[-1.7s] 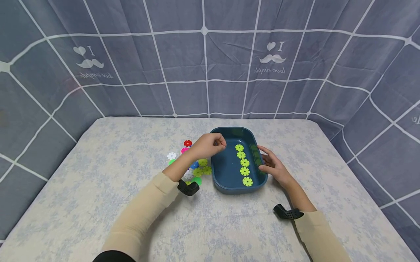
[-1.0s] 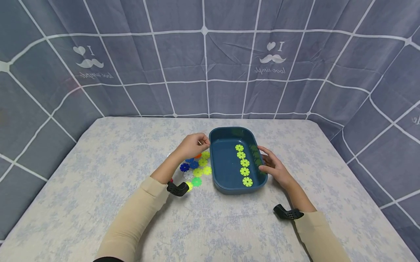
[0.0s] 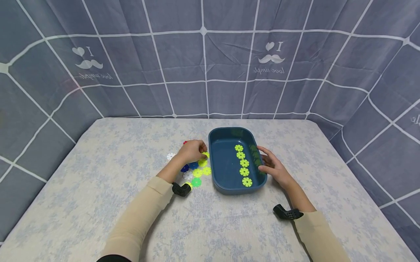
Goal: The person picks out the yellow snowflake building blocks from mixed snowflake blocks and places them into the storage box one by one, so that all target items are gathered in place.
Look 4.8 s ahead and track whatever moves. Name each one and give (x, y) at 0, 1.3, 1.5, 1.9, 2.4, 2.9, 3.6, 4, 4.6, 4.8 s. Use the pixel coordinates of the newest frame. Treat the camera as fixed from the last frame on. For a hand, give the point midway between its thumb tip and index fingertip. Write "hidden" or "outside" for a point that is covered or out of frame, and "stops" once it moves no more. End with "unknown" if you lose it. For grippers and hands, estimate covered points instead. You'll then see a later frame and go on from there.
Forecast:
yellow snowflake block: (205, 155) (205, 155) (203, 156) (202, 151) (202, 143) (209, 135) (223, 134) (231, 134) (234, 137) (234, 139)
left hand: (204, 155) (204, 153) (203, 152) (201, 148) (201, 139) (208, 130) (223, 129) (231, 130) (233, 134) (233, 135)

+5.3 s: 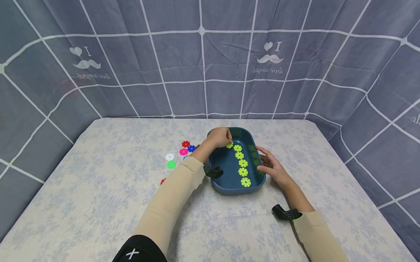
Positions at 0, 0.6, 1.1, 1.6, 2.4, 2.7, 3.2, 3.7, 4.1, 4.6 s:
left hand: (229, 141) (224, 147) (224, 145) (226, 142) (222, 134) (213, 134) (202, 138) (196, 149) (197, 157) (200, 164)

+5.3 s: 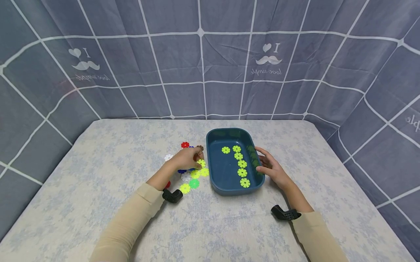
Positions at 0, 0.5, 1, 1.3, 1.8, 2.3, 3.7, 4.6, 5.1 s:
yellow snowflake block: (201, 163) (200, 163) (197, 158) (195, 154) (197, 146) (201, 143) (222, 151) (226, 158) (228, 159)
left hand: (199, 165) (198, 160) (195, 152) (193, 149) (194, 141) (199, 138) (222, 145) (227, 153) (227, 154)

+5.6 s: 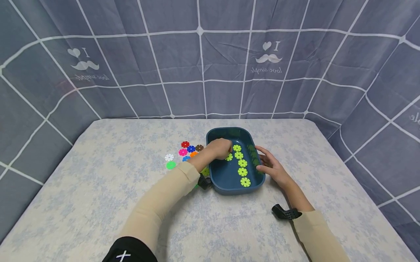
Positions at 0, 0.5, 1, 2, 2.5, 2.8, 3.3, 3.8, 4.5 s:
left hand: (227, 154) (227, 153) (227, 151) (221, 144) (213, 144) (209, 146) (199, 155) (194, 166) (195, 175)

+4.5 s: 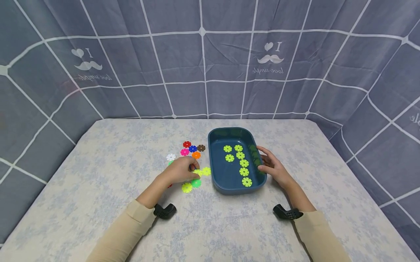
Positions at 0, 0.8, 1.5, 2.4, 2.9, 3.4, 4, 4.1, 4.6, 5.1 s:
yellow snowflake block: (198, 173) (197, 173) (195, 174) (191, 165) (195, 155) (203, 148) (213, 149) (216, 150) (224, 155) (229, 160)
left hand: (197, 175) (194, 172) (192, 170) (188, 161) (192, 151) (199, 144) (211, 145) (213, 145) (222, 151) (228, 156)

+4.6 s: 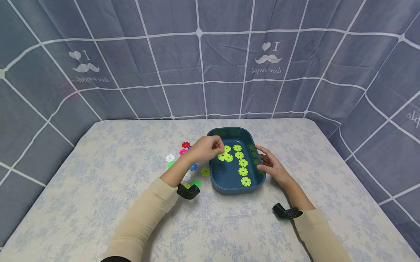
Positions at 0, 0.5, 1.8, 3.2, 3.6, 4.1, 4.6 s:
yellow snowflake block: (222, 156) (228, 160) (231, 166) stops
left hand: (221, 151) (227, 156) (231, 162) (231, 157) (233, 155) (231, 151) (221, 149)

